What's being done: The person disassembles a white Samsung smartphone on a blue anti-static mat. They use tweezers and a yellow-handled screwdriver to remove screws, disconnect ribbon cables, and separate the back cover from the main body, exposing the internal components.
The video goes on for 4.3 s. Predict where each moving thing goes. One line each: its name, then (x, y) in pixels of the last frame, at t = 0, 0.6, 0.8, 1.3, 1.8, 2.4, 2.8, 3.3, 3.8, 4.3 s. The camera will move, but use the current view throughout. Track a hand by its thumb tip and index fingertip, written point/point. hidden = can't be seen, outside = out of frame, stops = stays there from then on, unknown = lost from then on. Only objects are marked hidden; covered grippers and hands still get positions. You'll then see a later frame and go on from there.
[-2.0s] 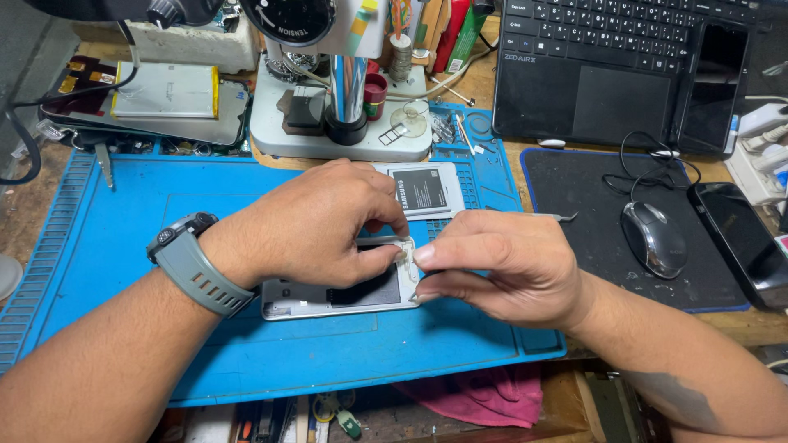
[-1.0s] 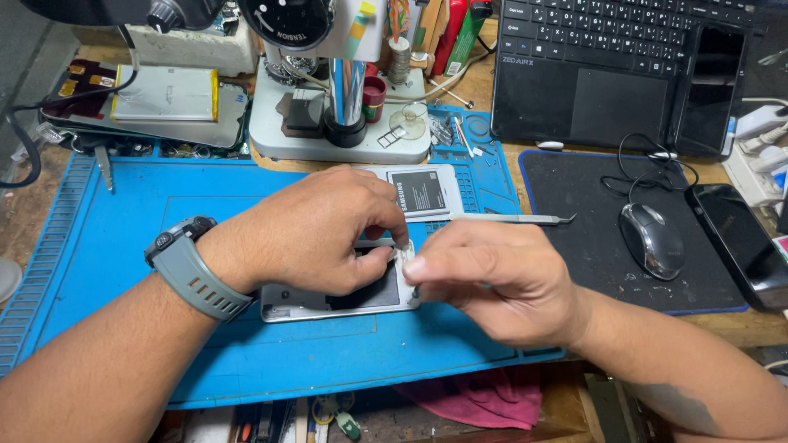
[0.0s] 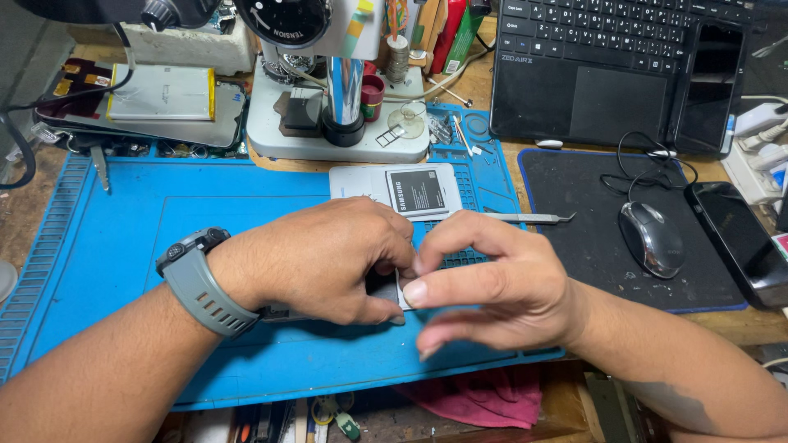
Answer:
curved metal tweezers: (517, 218) (517, 218) (517, 218) (517, 218) (517, 218) (483, 224) (487, 230) (540, 176) (531, 172) (439, 183)
black screwdriver with yellow cap: hidden (415, 290) hidden hidden hidden (483, 191) stops
left hand: (393, 319)/(398, 284) (401, 313)/(399, 293) (402, 313)/(392, 293) (406, 310)/(396, 293) (410, 311)/(404, 292) (386, 311)/(372, 230) (390, 298)/(374, 223) (391, 287)/(376, 221) (423, 224)/(416, 223) (386, 216)/(384, 208)
right hand: (430, 341)/(414, 293) (431, 302)/(418, 273) (428, 309)/(417, 281) (440, 285)/(427, 258) (493, 175)/(467, 142) (490, 236)/(492, 216) (494, 239)/(477, 222) (531, 179)/(520, 188) (559, 172)/(536, 168) (450, 212)/(447, 167)

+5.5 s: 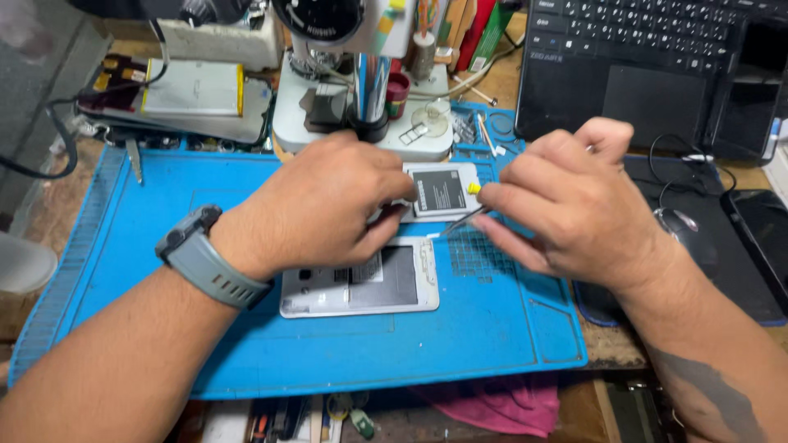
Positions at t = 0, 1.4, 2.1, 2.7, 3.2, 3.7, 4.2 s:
curved metal tweezers: (468, 219) (471, 206) (475, 234) (465, 241) (470, 231) stops
left hand: (396, 220)/(395, 207) (422, 243)/(413, 227) (392, 207)/(374, 204) (409, 265)/(411, 257) (414, 283)/(411, 271) (414, 286)/(406, 274) (427, 277)/(419, 265)
right hand: (478, 223)/(490, 198) (475, 220)/(484, 205) (481, 246)/(497, 219) (474, 250)/(490, 225) (472, 249)/(481, 230) stops

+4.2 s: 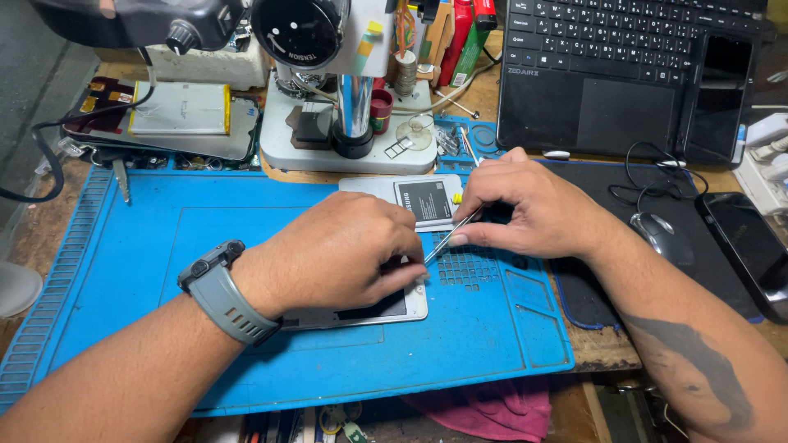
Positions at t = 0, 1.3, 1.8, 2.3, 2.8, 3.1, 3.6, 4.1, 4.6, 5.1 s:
curved metal tweezers: (458, 229) (451, 255) (450, 256) (455, 248) (453, 247) (450, 246) (450, 249) (444, 279) (451, 271) (468, 217)
left hand: (416, 279)/(408, 268) (392, 250)/(398, 235) (401, 286)/(405, 263) (405, 306)/(406, 294) (406, 306)/(405, 294) (414, 308)/(405, 288) (382, 215)/(368, 211) (392, 241)/(396, 223) (410, 332)/(412, 318) (411, 266)/(404, 247)
right hand: (459, 246)/(467, 229) (458, 264)/(473, 232) (457, 268)/(473, 235) (461, 268)/(472, 240) (457, 268)/(468, 237) (459, 262)/(469, 237) (455, 260)/(478, 227) (452, 287)/(469, 253) (452, 292)/(471, 261) (458, 236)/(479, 218)

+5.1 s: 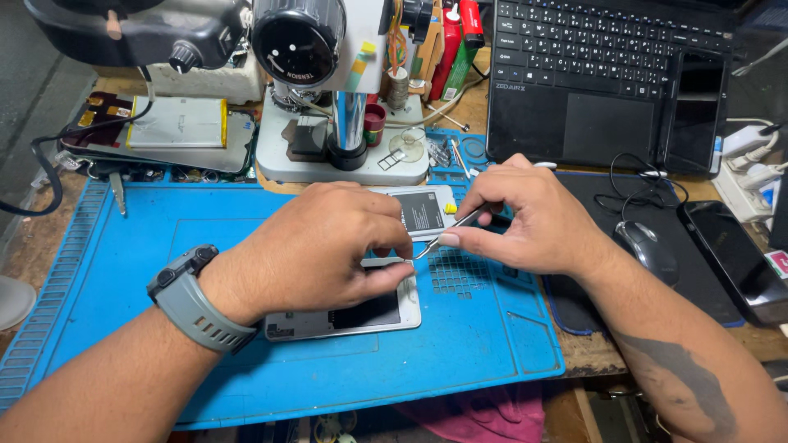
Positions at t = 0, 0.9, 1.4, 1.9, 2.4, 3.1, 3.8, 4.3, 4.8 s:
white Samsung smartphone: (348, 311) (348, 311) (368, 295) (364, 305) (432, 228) (428, 270) (422, 259) (416, 260) (418, 263)
curved metal tweezers: (458, 225) (480, 170) (479, 178) (471, 186) stops
left hand: (405, 274)/(398, 255) (380, 254)/(380, 215) (365, 343)/(356, 265) (384, 312)/(368, 277) (434, 241)/(422, 219) (441, 344)/(459, 240) (449, 310)/(442, 226) (445, 306)/(429, 225) (448, 312)/(435, 236)
right hand: (451, 244)/(471, 227) (493, 171)/(492, 164) (491, 185)/(498, 175) (471, 189)/(488, 169) (461, 230)/(493, 177) (462, 261)/(500, 247) (456, 252)/(487, 247) (449, 257)/(475, 249) (464, 263)/(472, 259)

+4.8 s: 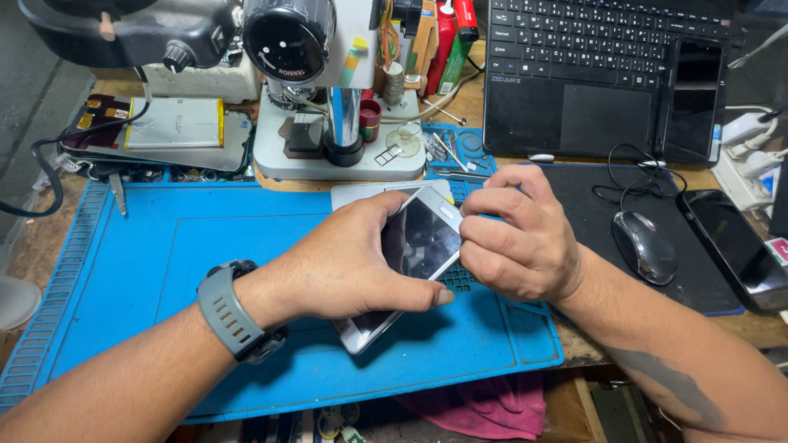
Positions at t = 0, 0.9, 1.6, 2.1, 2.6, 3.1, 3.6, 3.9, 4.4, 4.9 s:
white Samsung smartphone: (410, 252) (410, 252) (420, 261) (422, 281) (422, 324) (430, 332) (432, 319) (420, 268) (422, 249) (400, 283)
left hand: (442, 300)/(431, 227) (445, 294)/(442, 232) (463, 298)/(464, 263) (447, 342)/(451, 297) (428, 397)/(462, 316) (433, 410)/(467, 319) (448, 397)/(468, 276) (450, 335)/(457, 237) (454, 284)/(461, 221) (459, 247)/(482, 209)
right hand: (459, 252)/(466, 248) (458, 242)/(463, 250) (464, 254)/(497, 257) (461, 276)/(491, 286) (463, 295)/(493, 306) (450, 297)/(505, 285) (451, 294)/(510, 266) (441, 266)/(501, 244) (451, 258)/(493, 241) (455, 227)/(488, 218)

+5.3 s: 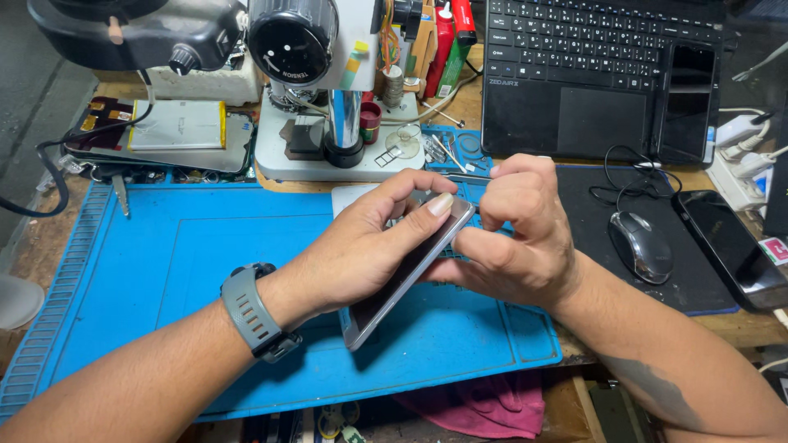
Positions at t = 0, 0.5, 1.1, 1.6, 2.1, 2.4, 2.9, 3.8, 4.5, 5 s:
white Samsung smartphone: (406, 273) (404, 281) (400, 286) (398, 286) (395, 291) (393, 295) (414, 227) (433, 247) (428, 257) (390, 252)
left hand: (441, 206)/(456, 196) (448, 212)/(457, 200) (449, 221)/(457, 212) (445, 220)/(459, 216) (443, 213)/(463, 213) (446, 221)/(463, 216) (441, 247)/(455, 177) (423, 277)/(473, 206) (424, 303)/(471, 218) (401, 210)/(449, 188)
right hand: (414, 278)/(461, 243) (420, 261)/(455, 240) (434, 255)/(450, 259) (441, 259)/(446, 272) (427, 285)/(425, 289) (429, 290)/(425, 293) (448, 248)/(511, 196) (459, 226)/(484, 201) (458, 231)/(486, 219) (444, 241)/(482, 208)

